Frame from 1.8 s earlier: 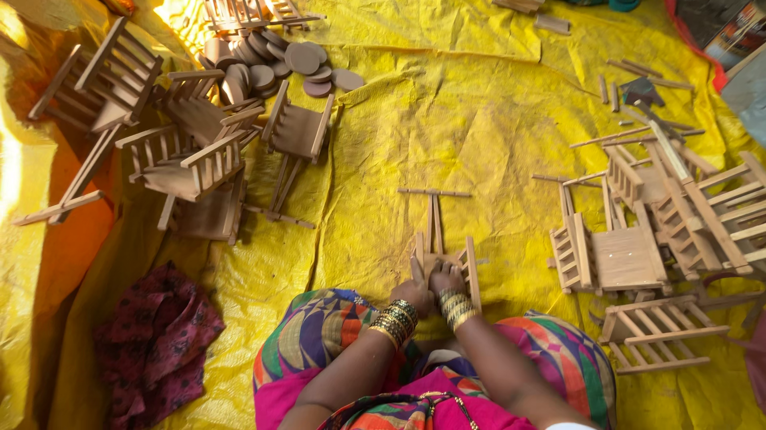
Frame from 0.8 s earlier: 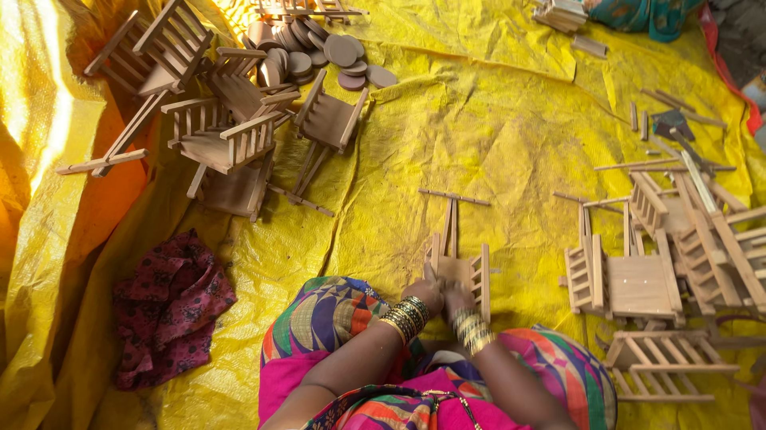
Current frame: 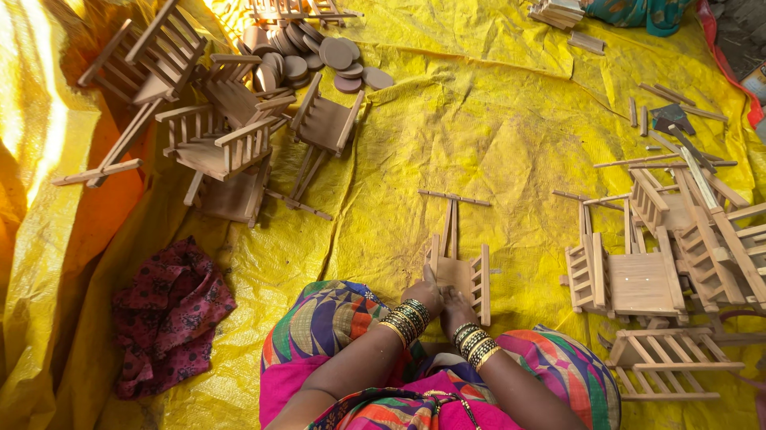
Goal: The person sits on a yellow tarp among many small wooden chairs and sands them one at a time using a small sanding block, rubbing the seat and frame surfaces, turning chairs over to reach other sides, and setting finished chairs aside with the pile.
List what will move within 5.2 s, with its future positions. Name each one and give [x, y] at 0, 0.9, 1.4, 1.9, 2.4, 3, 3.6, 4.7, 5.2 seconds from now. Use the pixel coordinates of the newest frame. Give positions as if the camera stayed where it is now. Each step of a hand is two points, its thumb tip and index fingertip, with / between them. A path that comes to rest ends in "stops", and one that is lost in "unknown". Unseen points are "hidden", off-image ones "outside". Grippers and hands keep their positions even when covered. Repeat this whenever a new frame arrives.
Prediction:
small sanding block: [449, 290] [450, 284] [451, 285] [452, 270] [452, 260] [450, 272] [449, 291] [448, 259] [451, 280]
right hand: [439, 300]/[441, 278] [432, 296]/[437, 274] [440, 300]/[442, 277] [441, 281]/[446, 270] [442, 263]/[446, 249] [438, 280]/[449, 261] [433, 303]/[439, 284] [438, 269]/[438, 257] [436, 296]/[437, 271]

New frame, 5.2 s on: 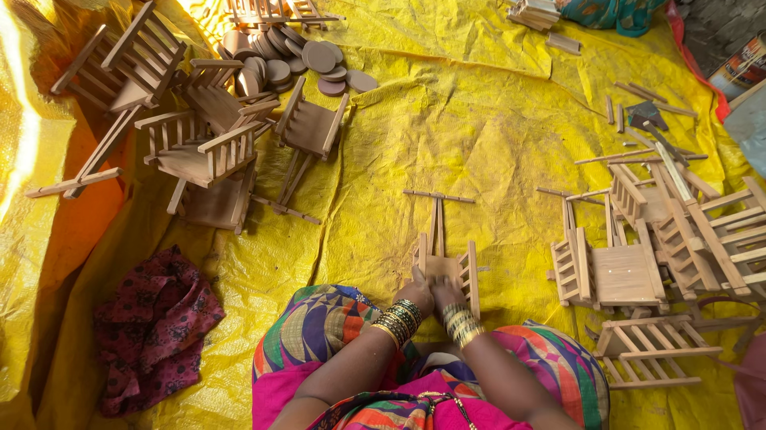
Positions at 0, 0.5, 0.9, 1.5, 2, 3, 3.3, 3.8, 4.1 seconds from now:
small sanding block: [442, 279] [441, 284] [439, 265] [442, 287] [439, 275] [440, 294] [436, 260] [443, 292] [440, 261]
right hand: [427, 296]/[428, 271] [430, 287]/[428, 274] [427, 280]/[429, 265] [425, 297]/[426, 279] [431, 287]/[428, 274] [428, 300]/[425, 291] [428, 268]/[425, 261] [432, 296]/[429, 283] [433, 269]/[433, 261]

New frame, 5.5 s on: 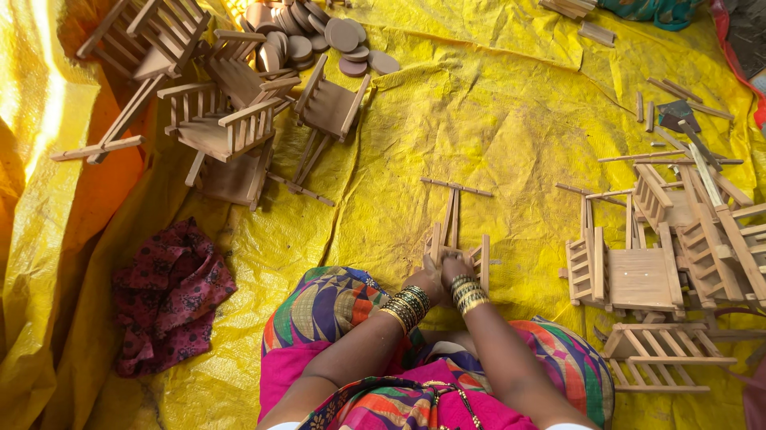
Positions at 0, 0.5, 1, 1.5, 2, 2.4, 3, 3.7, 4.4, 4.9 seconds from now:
small sanding block: [450, 254] [451, 284] [448, 252] [449, 260] [446, 282] [446, 252] [447, 271] [450, 276] [450, 283] [449, 260]
right hand: [444, 263]/[442, 253] [446, 291]/[436, 277] [442, 260]/[438, 254] [439, 266]/[438, 255] [436, 291]/[432, 273] [441, 264]/[435, 246] [432, 270]/[440, 255] [444, 289]/[437, 266] [443, 292]/[437, 273] [438, 263]/[439, 254]

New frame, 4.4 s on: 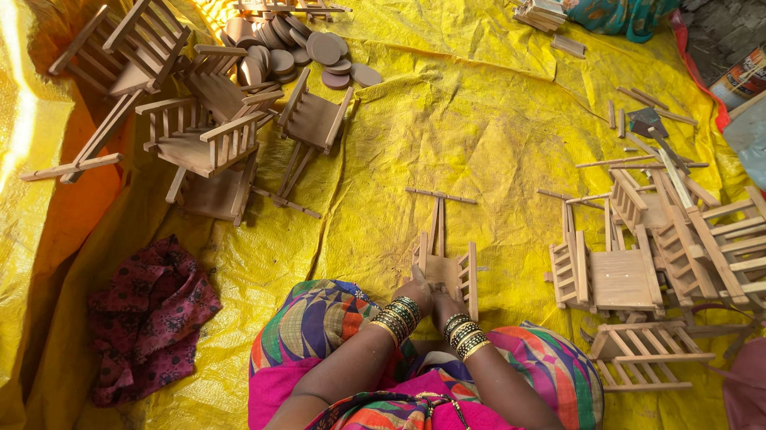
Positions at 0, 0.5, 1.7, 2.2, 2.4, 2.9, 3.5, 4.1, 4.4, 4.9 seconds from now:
small sanding block: [439, 290] [437, 268] [440, 274] [445, 294] [443, 286] [439, 287] [439, 263] [438, 257] [442, 276] [442, 259]
left hand: [426, 294]/[409, 263] [428, 292]/[421, 268] [434, 301]/[413, 261] [436, 294]/[414, 264] [433, 290]/[412, 265] [427, 289]/[408, 261] [437, 292]/[414, 261] [441, 298]/[416, 263] [435, 293]/[416, 263] [438, 299]/[410, 265]
right hand: [433, 300]/[426, 281] [426, 271]/[427, 262] [433, 291]/[429, 263] [432, 302]/[427, 282] [427, 297]/[423, 276] [424, 297]/[421, 279] [435, 281]/[428, 259] [437, 270]/[428, 250] [425, 282]/[432, 266] [429, 278]/[437, 251]

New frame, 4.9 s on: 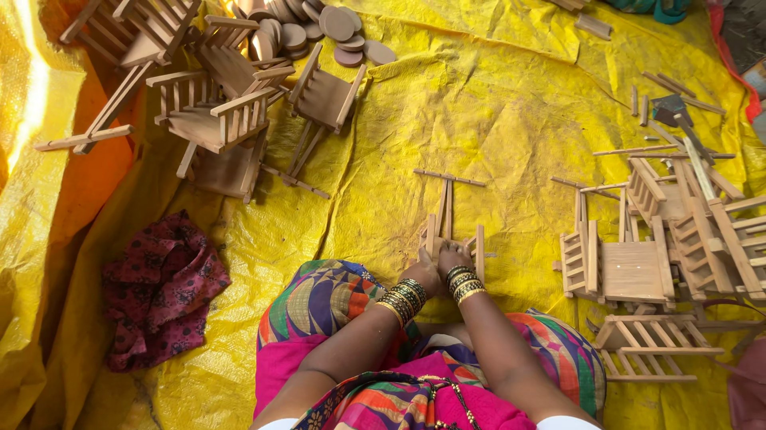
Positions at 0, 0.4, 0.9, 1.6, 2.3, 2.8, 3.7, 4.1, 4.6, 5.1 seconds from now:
small sanding block: [449, 245] [450, 274] [449, 244] [447, 244] [446, 251] [450, 243] [447, 246] [452, 259] [455, 271] [452, 243]
left hand: [443, 283]/[417, 249] [438, 277]/[419, 249] [445, 280]/[422, 246] [447, 271]/[418, 241] [433, 277]/[416, 257] [431, 275]/[415, 258] [444, 267]/[421, 245] [444, 272]/[425, 247] [449, 273]/[433, 248] [449, 277]/[424, 248]
right hand: [436, 263]/[444, 237] [436, 289]/[441, 265] [437, 254]/[438, 239] [432, 252]/[437, 236] [432, 260]/[437, 249] [440, 249]/[439, 232] [435, 258]/[439, 238] [444, 269]/[445, 248] [437, 269]/[438, 254] [438, 260]/[442, 233]

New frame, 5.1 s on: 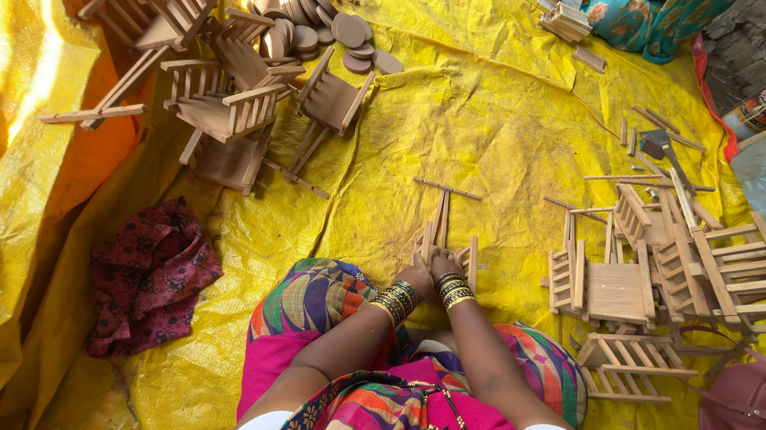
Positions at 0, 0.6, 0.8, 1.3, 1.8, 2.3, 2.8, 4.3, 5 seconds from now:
small sanding block: [442, 254] [442, 275] [439, 252] [441, 274] [441, 286] [440, 253] [442, 288] stops
right hand: [427, 269]/[432, 243] [426, 282]/[430, 268] [431, 262]/[433, 246] [429, 277]/[429, 268] [428, 286]/[430, 278] [434, 249]/[442, 242] [432, 279]/[441, 279] [431, 294]/[427, 279] [432, 288]/[428, 277]

